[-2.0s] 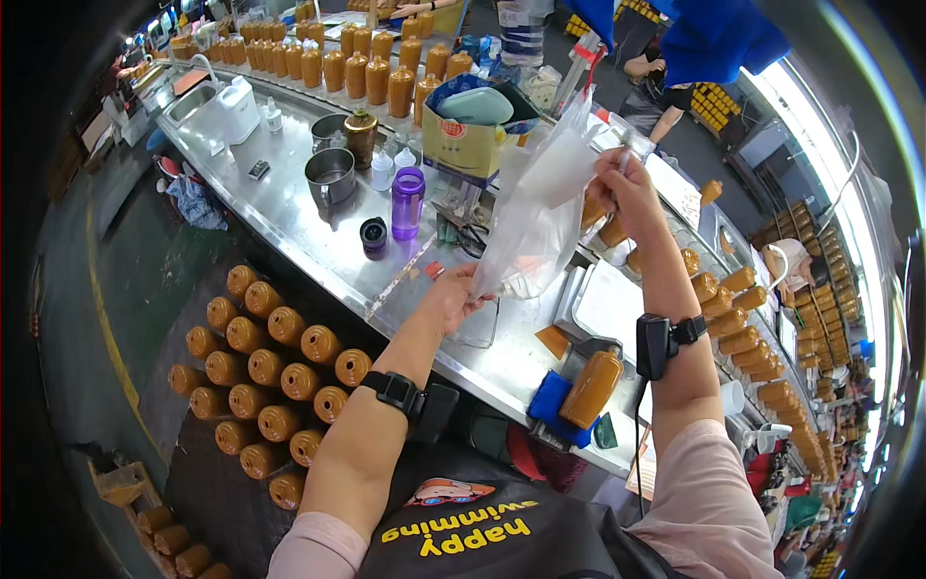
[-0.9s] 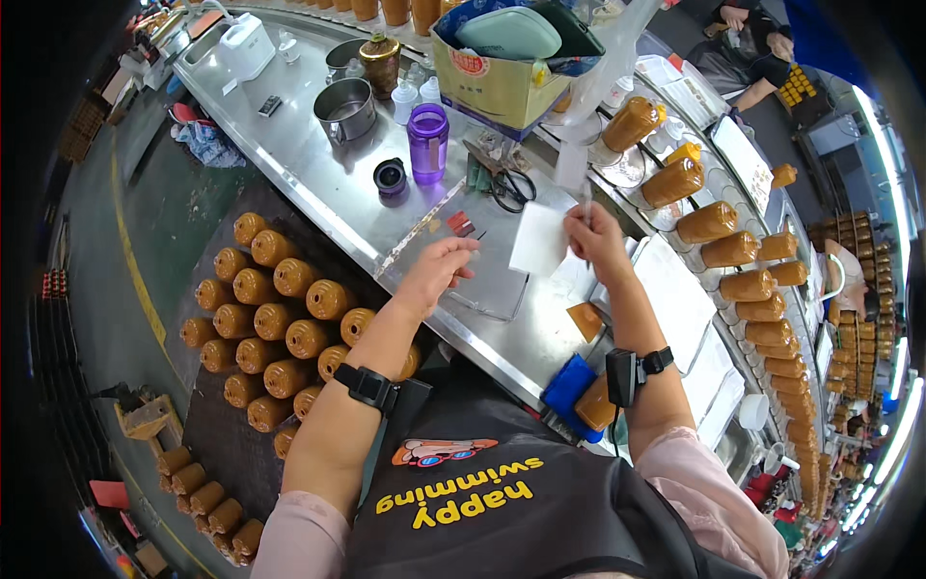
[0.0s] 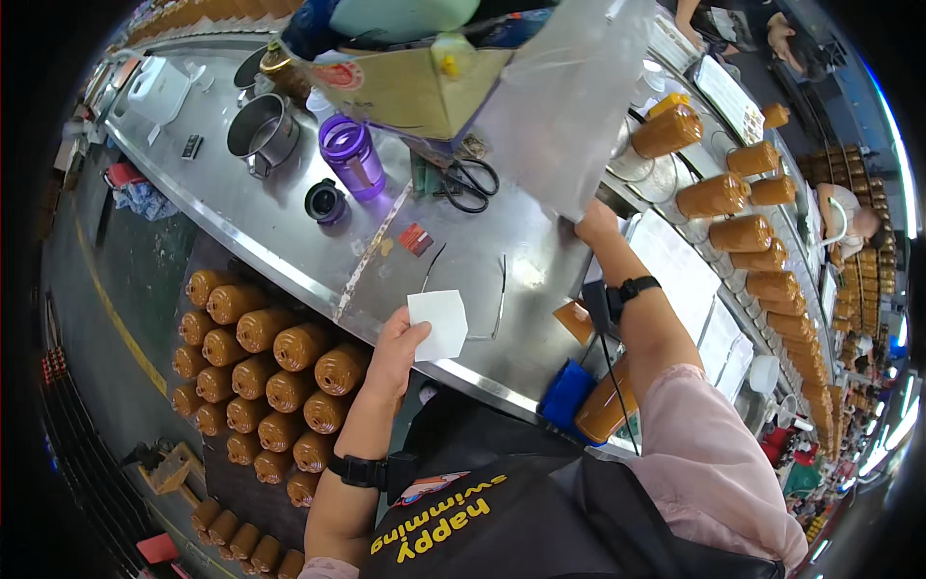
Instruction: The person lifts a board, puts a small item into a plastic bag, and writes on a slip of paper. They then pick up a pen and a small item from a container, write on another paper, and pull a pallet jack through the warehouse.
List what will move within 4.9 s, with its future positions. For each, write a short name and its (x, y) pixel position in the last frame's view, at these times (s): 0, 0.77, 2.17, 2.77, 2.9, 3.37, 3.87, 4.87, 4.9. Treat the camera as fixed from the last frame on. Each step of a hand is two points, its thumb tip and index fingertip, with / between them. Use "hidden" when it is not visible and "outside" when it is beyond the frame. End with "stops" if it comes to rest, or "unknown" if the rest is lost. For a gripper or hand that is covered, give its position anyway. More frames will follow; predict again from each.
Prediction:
square white paper: (438, 323) (326, 239) (319, 205) stops
thin white paper slip: hidden (505, 233) (340, 292) (304, 275) (309, 282) stops
pen: (543, 232) (558, 221) hidden (357, 249) (358, 248) (358, 255) stops
small pinkish plastic wrapper: hidden hidden (296, 280) (264, 310) (261, 305) hidden hidden hidden hidden
left hand: (431, 327)/(439, 308) (287, 261)/(290, 253) (277, 329)/(284, 325) (256, 314)/(258, 312) (256, 311)/(256, 311) (252, 303)/(250, 305) stops
right hand: (583, 214)/(581, 210) (479, 248)/(490, 245) (298, 287)/(301, 285) (254, 296)/(257, 296) (254, 294)/(256, 294) (259, 297)/(261, 292) stops

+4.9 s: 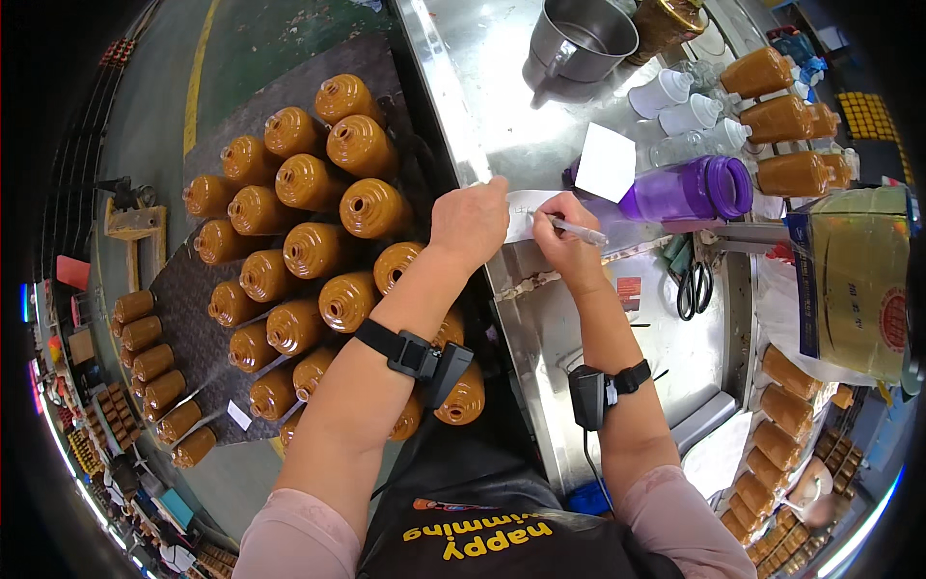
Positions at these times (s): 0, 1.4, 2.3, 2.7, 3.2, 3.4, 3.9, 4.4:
thin white paper slip: (530, 214) (536, 213) (563, 131) (563, 131) (563, 131) (563, 131) (563, 131) hidden
pen: (570, 227) (586, 227) (654, 290) (564, 244) (568, 202) stops
small pinkish plastic wrapper: hidden hidden (711, 328) (592, 479) outside outside hidden hidden
left hand: (507, 203)/(496, 198) (511, 206)/(501, 200) (702, 336)/(699, 326) (560, 490)/(560, 486) outside outside outside outside
right hand: (541, 215)/(546, 215) (566, 213)/(572, 217) (738, 334)/(739, 308) (664, 338)/(658, 297) outside outside outside outside

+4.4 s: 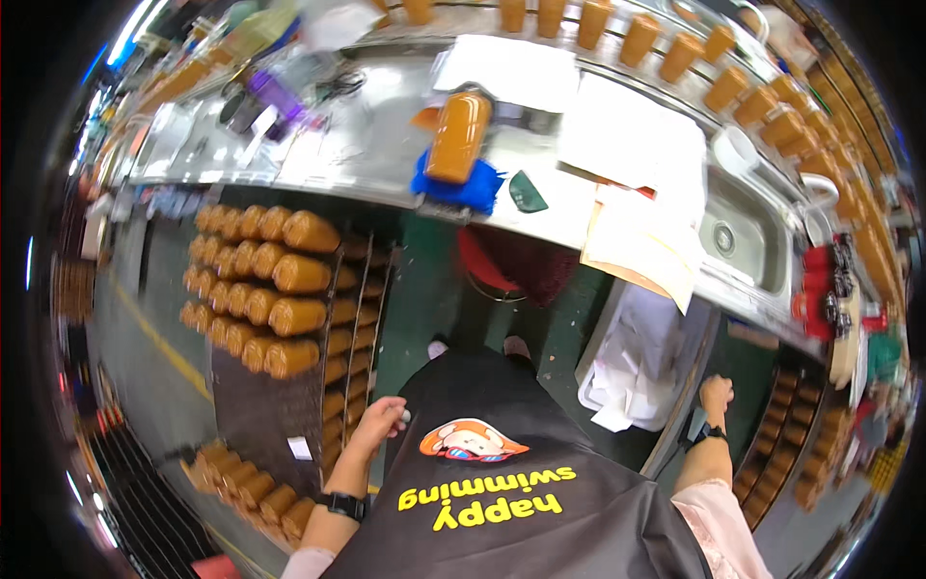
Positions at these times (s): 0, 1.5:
left hand: (398, 408)/(401, 404) (299, 437)/(305, 436)
right hand: (709, 382)/(711, 380) (194, 190)/(200, 187)

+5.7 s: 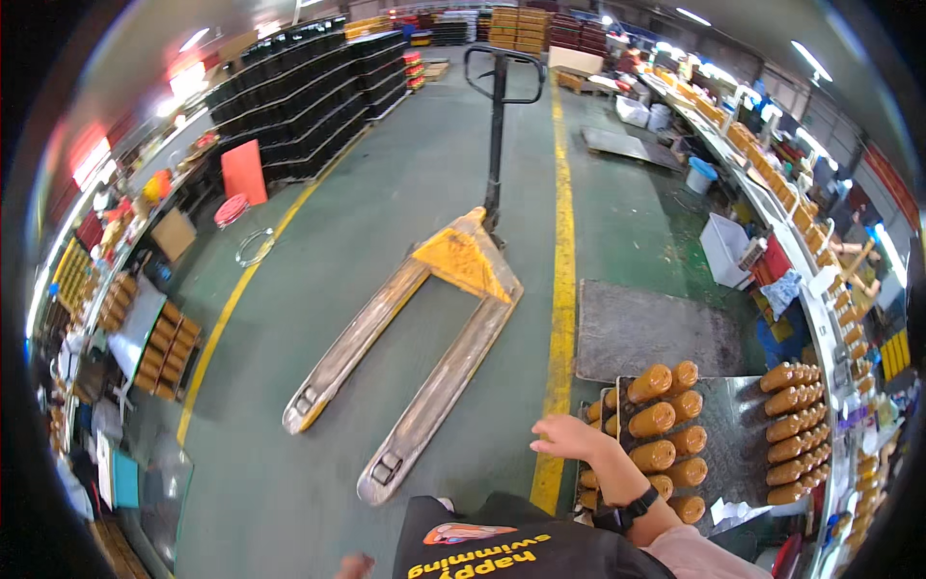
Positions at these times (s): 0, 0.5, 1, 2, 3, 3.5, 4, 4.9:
yellow pallet jack: (466, 258) (466, 258) (466, 258) (666, 219) (654, 217) (622, 201) (588, 183) (511, 177)
left hand: (368, 564)/(365, 562) (525, 135)/(528, 141) (563, 55)/(553, 51) (685, 220)/(677, 208) (645, 201)/(622, 200) (603, 173)/(593, 173) (568, 156)/(555, 158) (493, 126)/(484, 134)
right hand: (533, 447)/(536, 432) (624, 189)/(626, 190) (627, 123)/(629, 125) (672, 171)/(669, 159) (657, 174)/(658, 166) (629, 152)/(630, 146) (579, 129)/(581, 124) (478, 94)/(479, 93)

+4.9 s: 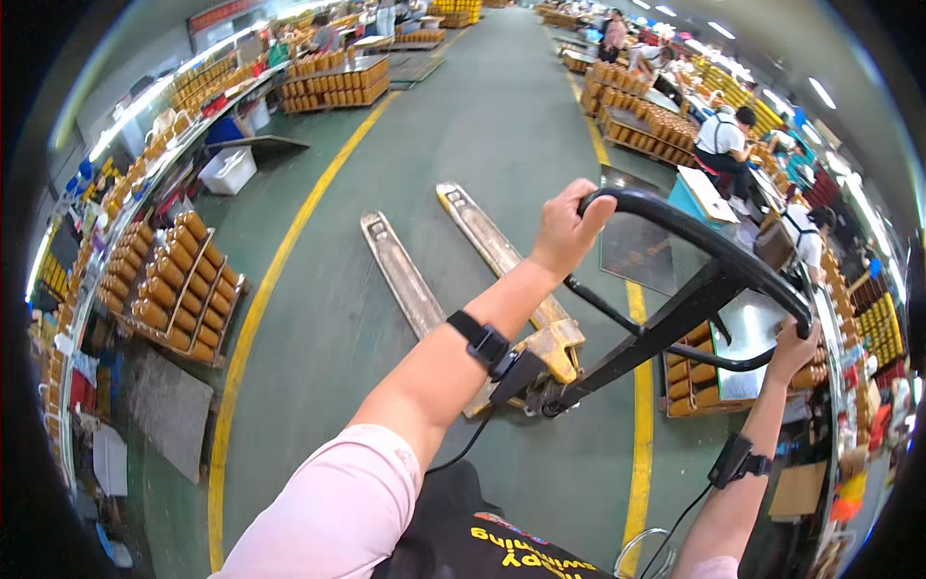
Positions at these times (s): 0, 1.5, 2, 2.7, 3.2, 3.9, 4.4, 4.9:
yellow pallet jack: (538, 358) (538, 233) (515, 202) (484, 181) (460, 183) (428, 194) (411, 193) (415, 193)
left hand: (611, 196)/(599, 204) (581, 80)/(565, 90) (551, 55)/(536, 64) (549, 55)/(533, 61) (531, 48)/(515, 48) (480, 46)/(471, 54) (468, 52)/(455, 67) (436, 80)/(420, 100)
right hand: (795, 313)/(799, 318) (681, 114)/(682, 112) (631, 77)/(634, 70) (559, 47)/(560, 48) (459, 32)/(463, 35) (392, 42)/(393, 42) (377, 55)/(377, 54) (429, 53)/(424, 51)

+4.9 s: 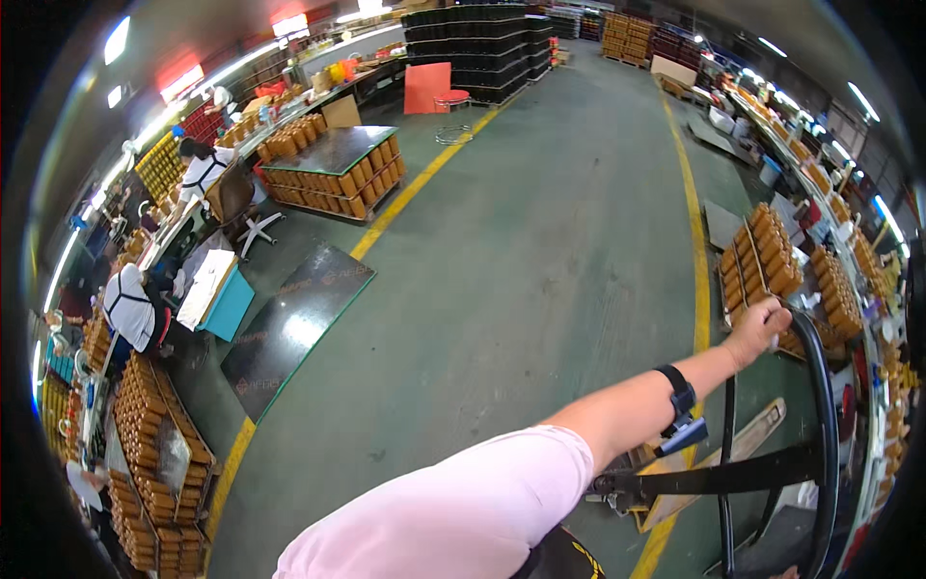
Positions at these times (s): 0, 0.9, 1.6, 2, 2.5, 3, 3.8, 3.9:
yellow pallet jack: (666, 485) (770, 399) (819, 424) (837, 488) (764, 503) (646, 463) stops
large dark board: (827, 485) (827, 485) (827, 485) (827, 485) (827, 485) (796, 527) (765, 564) (766, 566)
left hand: (790, 315)/(780, 327) (830, 282)/(822, 309) (863, 293)/(861, 317) (849, 265)/(851, 290) (861, 290)/(856, 289) (758, 357)/(738, 330) outside/(645, 575) (670, 575)/(651, 573)
right hand: (797, 563)/(802, 566) (806, 527)/(810, 538) (825, 528)/(827, 541) (826, 548)/(840, 543) outside/(794, 571) (769, 512)/(775, 503) (733, 550)/(741, 543) (731, 557)/(740, 551)

